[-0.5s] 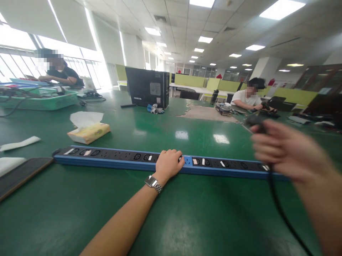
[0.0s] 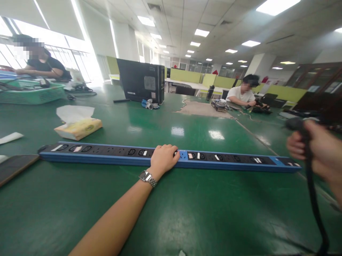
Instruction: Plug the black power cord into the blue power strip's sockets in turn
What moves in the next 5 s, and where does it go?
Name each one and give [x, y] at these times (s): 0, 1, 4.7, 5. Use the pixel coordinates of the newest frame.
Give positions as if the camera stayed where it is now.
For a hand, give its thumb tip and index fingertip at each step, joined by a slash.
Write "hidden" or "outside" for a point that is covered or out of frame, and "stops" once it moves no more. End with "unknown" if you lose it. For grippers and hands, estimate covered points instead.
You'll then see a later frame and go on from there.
black power cord with plug: [297, 125] [251, 159] [271, 160] [275, 160]
left hand: [179, 152]/[177, 152] [179, 152]/[177, 151] [182, 153]/[179, 151] [186, 157]/[181, 150]
right hand: [284, 132]/[279, 147] [252, 143]/[258, 151] [274, 154]/[278, 159] [277, 161]/[278, 169]

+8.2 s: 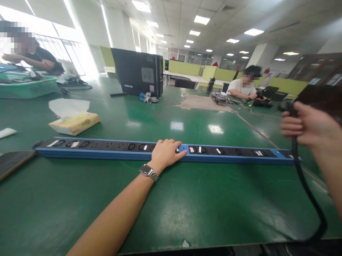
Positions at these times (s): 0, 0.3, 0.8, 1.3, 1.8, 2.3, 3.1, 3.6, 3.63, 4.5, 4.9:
black power cord with plug: [287, 107] [222, 134] [214, 148] [215, 148] [214, 150] [214, 150] [229, 124] [185, 144] [184, 144] [182, 149] [184, 150]
left hand: [186, 151]/[181, 145] [186, 151]/[181, 145] [186, 151]/[181, 145] [186, 151]/[181, 145] [186, 151]/[180, 145] [186, 151]/[181, 145] [186, 152]/[181, 146] [178, 143]/[181, 141] [179, 145]/[182, 140] [180, 157]/[186, 145] [181, 158]/[183, 147]
right hand: [281, 108]/[278, 123] [227, 128]/[233, 142] [216, 144]/[220, 154] [215, 146]/[216, 158] [276, 77]/[280, 98] [195, 171]/[206, 182] [235, 121]/[235, 130] [190, 141]/[187, 151] [188, 142]/[185, 152] [184, 147]/[181, 163] [211, 65]/[207, 99]

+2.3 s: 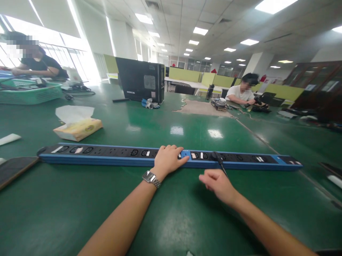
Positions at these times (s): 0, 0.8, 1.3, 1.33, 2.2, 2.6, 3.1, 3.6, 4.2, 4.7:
black power cord with plug: [216, 156] [230, 130] [189, 150] [187, 150] [185, 155] [187, 156] [187, 156] [189, 155] [141, 131] [155, 149]
left hand: [189, 157]/[183, 150] [189, 158]/[183, 152] [181, 149]/[184, 147] [182, 151]/[184, 146] [183, 163]/[188, 151] [184, 164]/[185, 153] [182, 162]/[185, 153] [187, 157]/[194, 151] [140, 127]/[137, 125] [158, 151]/[158, 147]
right hand: [199, 177]/[210, 188] [237, 128]/[237, 137] [193, 148]/[190, 157] [191, 148]/[188, 158] [187, 153]/[184, 169] [215, 79]/[211, 109] [198, 140]/[200, 149] [197, 151]/[198, 154] stops

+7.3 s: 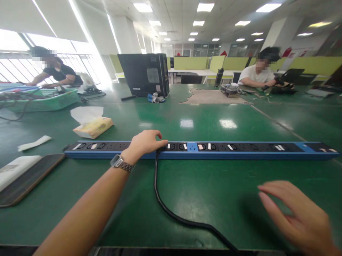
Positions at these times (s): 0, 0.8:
black power cord with plug: [159, 146] [153, 120]
left hand: [167, 141]/[160, 140] [155, 113]/[154, 116]

